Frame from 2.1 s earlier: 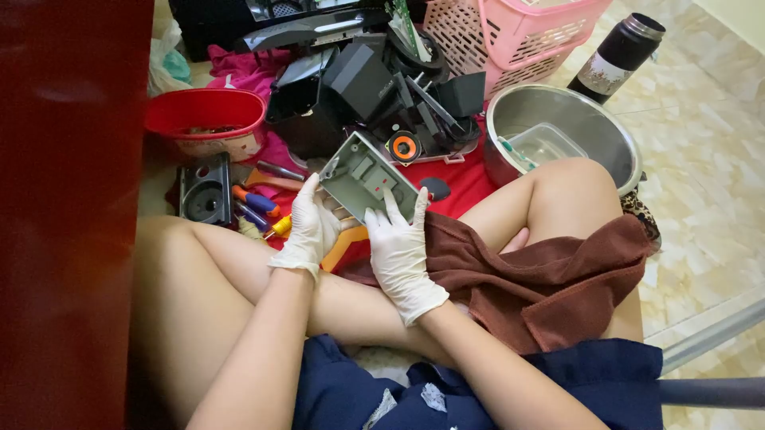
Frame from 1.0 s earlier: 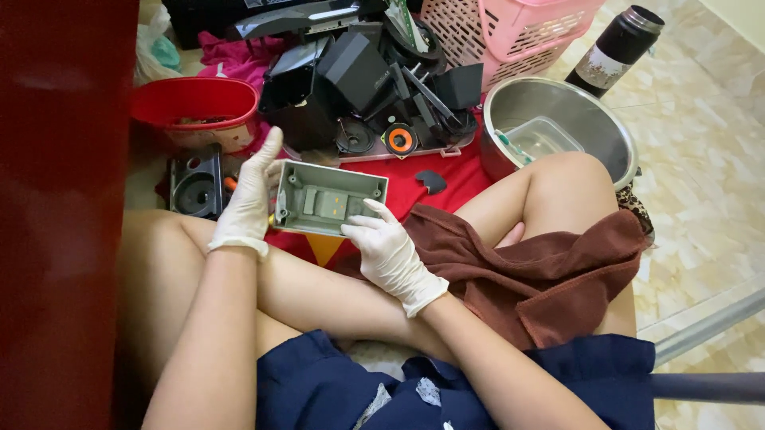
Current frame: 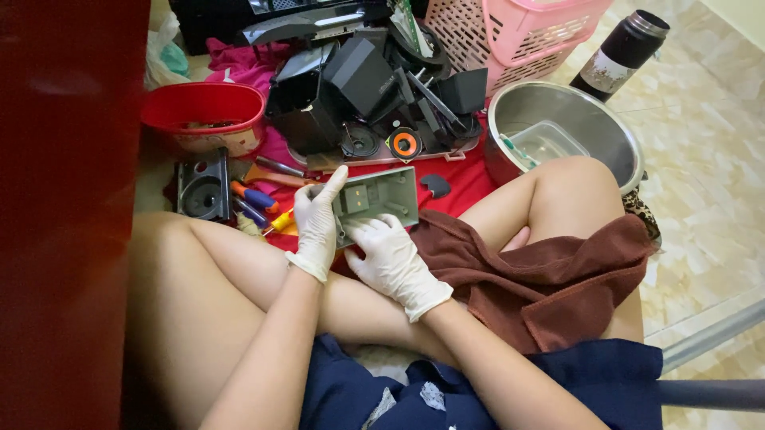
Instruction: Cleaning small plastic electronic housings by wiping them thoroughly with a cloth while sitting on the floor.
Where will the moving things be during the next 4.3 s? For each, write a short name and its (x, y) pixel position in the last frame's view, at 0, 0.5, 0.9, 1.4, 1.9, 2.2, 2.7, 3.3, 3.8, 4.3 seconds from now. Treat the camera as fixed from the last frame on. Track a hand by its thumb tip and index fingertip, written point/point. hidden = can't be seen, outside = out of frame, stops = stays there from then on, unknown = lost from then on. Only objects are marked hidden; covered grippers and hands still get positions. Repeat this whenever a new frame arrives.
gray plastic speaker housing: (374, 205) (380, 214) (358, 197) (374, 206) (370, 206) (372, 206) (363, 205) (372, 211) (380, 181) (348, 177)
left hand: (348, 169)/(326, 184) (372, 182)/(332, 173) (345, 168)/(301, 170) (354, 172)/(322, 176) (350, 172)/(318, 177) (347, 173)/(319, 179) (345, 172)/(311, 176) (346, 174)/(330, 188) (333, 176)/(308, 160) (372, 189)/(329, 169)
right hand: (344, 250)/(348, 236) (348, 253)/(351, 231) (352, 248)/(347, 219) (341, 263)/(338, 228) (366, 245)/(364, 217) (345, 257)/(342, 234) (359, 250)/(367, 219) (356, 241)/(341, 241) (387, 188)/(395, 171) (433, 167)/(438, 166)

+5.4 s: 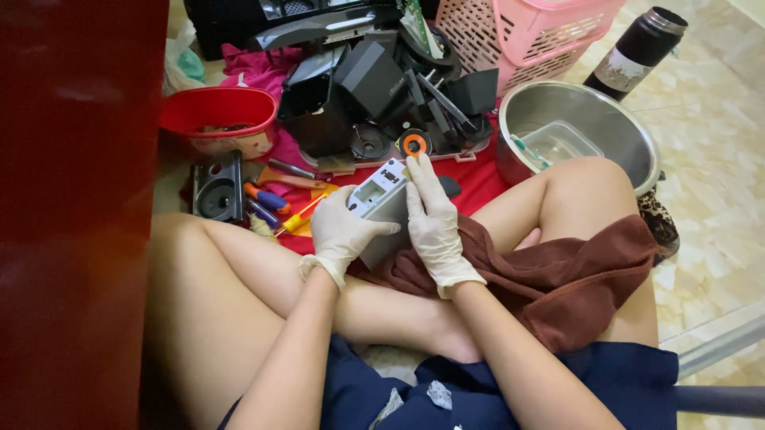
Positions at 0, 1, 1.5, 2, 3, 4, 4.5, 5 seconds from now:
gray plastic speaker housing: (385, 210) (361, 211) (356, 208) (369, 202) stops
small olive wiping cloth: (408, 172) hidden hidden (374, 193) (387, 200) (377, 198) (379, 198) (386, 196)
left hand: (396, 233)/(364, 192) (329, 165)/(331, 182) (325, 217)/(324, 199) (347, 204)/(321, 180) (332, 197)/(320, 184) stops
right hand: (408, 186)/(406, 156) (369, 223)/(368, 199) (368, 211)/(370, 188) (360, 225)/(363, 198) (381, 210)/(382, 190) (380, 218)/(366, 203) (382, 214)/(366, 207) (399, 209)/(380, 201)

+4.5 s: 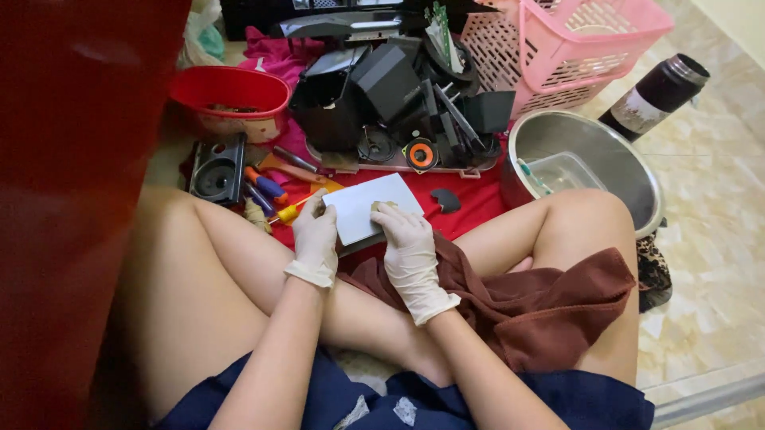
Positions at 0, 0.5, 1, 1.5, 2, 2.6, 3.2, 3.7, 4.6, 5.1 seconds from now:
small olive wiping cloth: (379, 208) (387, 207) (399, 205) (403, 204) (396, 205) (379, 211) (379, 212) (391, 210) (391, 199) (373, 217)
left hand: (334, 205)/(325, 188) (334, 204)/(325, 189) (336, 206)/(324, 191) (338, 207)/(325, 192) (339, 207)/(328, 192) (336, 209)/(324, 192) (336, 207)/(325, 190) (339, 208)/(329, 190) (348, 206)/(343, 180) (348, 209)/(341, 183)
right hand: (380, 224)/(365, 215) (397, 221)/(380, 210) (400, 222)/(385, 213) (402, 220)/(389, 210) (401, 221)/(386, 207) (382, 224)/(364, 212) (382, 225)/(366, 218) (382, 225)/(366, 221) (383, 219)/(368, 222) (381, 227)/(367, 236)

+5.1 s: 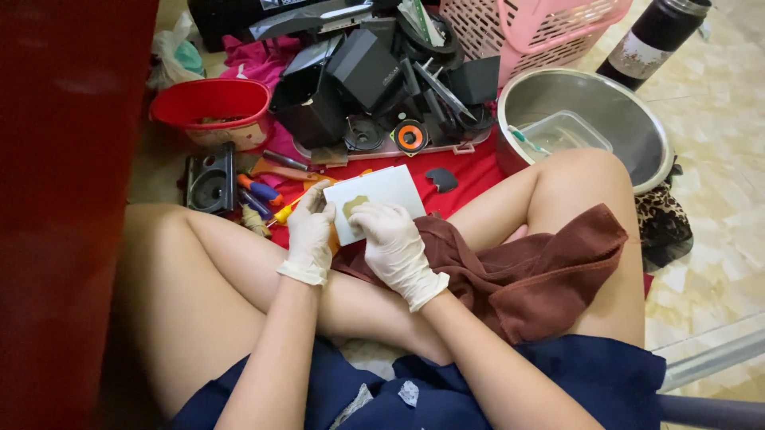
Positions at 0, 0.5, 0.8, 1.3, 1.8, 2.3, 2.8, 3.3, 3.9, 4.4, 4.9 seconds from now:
small olive wiping cloth: (356, 209) (361, 201) (353, 206) (361, 196) (371, 180) (376, 191) (363, 187) (392, 194) (389, 196) (395, 227) (389, 136)
left hand: (338, 205)/(328, 180) (335, 206)/(326, 182) (338, 206)/(328, 182) (337, 207)/(328, 183) (339, 205)/(331, 181) (338, 206)/(330, 182) (334, 199)/(329, 195) (367, 205)/(332, 200) (368, 190)/(338, 197) (368, 205)/(334, 191) (366, 232)/(330, 192)
right hand: (366, 218)/(352, 229) (357, 226)/(351, 220) (340, 237)/(341, 209) (354, 220)/(349, 208) (350, 223)/(351, 190) (359, 223)/(362, 206) (348, 235)/(355, 191) (365, 220)/(382, 187) (379, 229)/(380, 196) (396, 235)/(390, 228) (391, 144)/(387, 140)

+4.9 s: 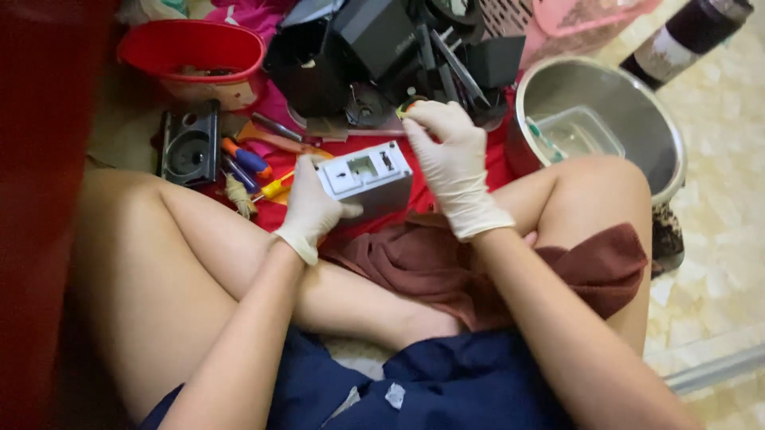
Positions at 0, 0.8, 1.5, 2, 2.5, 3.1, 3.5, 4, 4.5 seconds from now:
small olive wiping cloth: (404, 112) (388, 162) (390, 164) (387, 163) (382, 166) (361, 176) (336, 171) (340, 179) (339, 172)
left hand: (363, 214)/(327, 165) (363, 221)/(328, 170) (368, 219)/(333, 172) (366, 219)/(331, 170) (364, 222)/(327, 170) (359, 194)/(335, 179) (358, 213)/(335, 180) (359, 210)/(334, 174) (363, 217)/(333, 181)
right hand: (405, 121)/(403, 116) (378, 178)/(384, 161) (385, 177)/(382, 148) (384, 179)/(383, 142) (374, 181)/(375, 144) (357, 183)/(352, 157) (344, 183)/(334, 156) (341, 193)/(341, 154) (337, 181)/(340, 152)

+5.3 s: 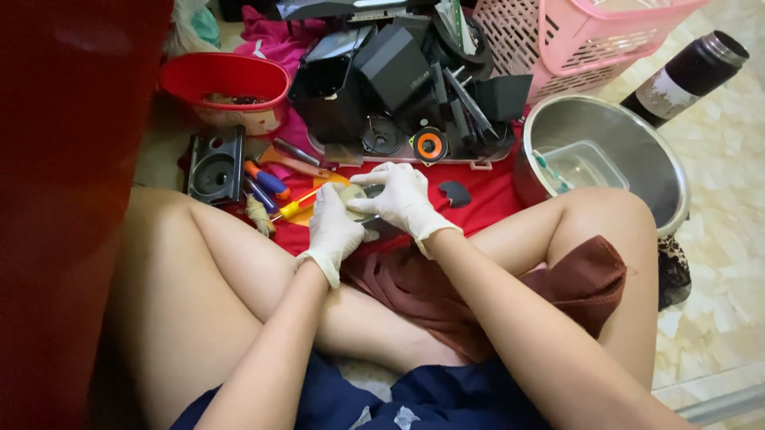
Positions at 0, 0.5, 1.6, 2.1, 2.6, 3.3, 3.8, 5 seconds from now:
left hand: (371, 241)/(344, 193) (374, 239)/(321, 173) (380, 234)/(327, 173) (382, 235)/(339, 180) stops
right hand: (350, 208)/(352, 180) (351, 202)/(354, 180) (364, 203)/(356, 178) (360, 206)/(352, 178) (346, 199)/(357, 179) (351, 202)/(363, 181) (349, 206)/(360, 179) (349, 206)/(373, 149)

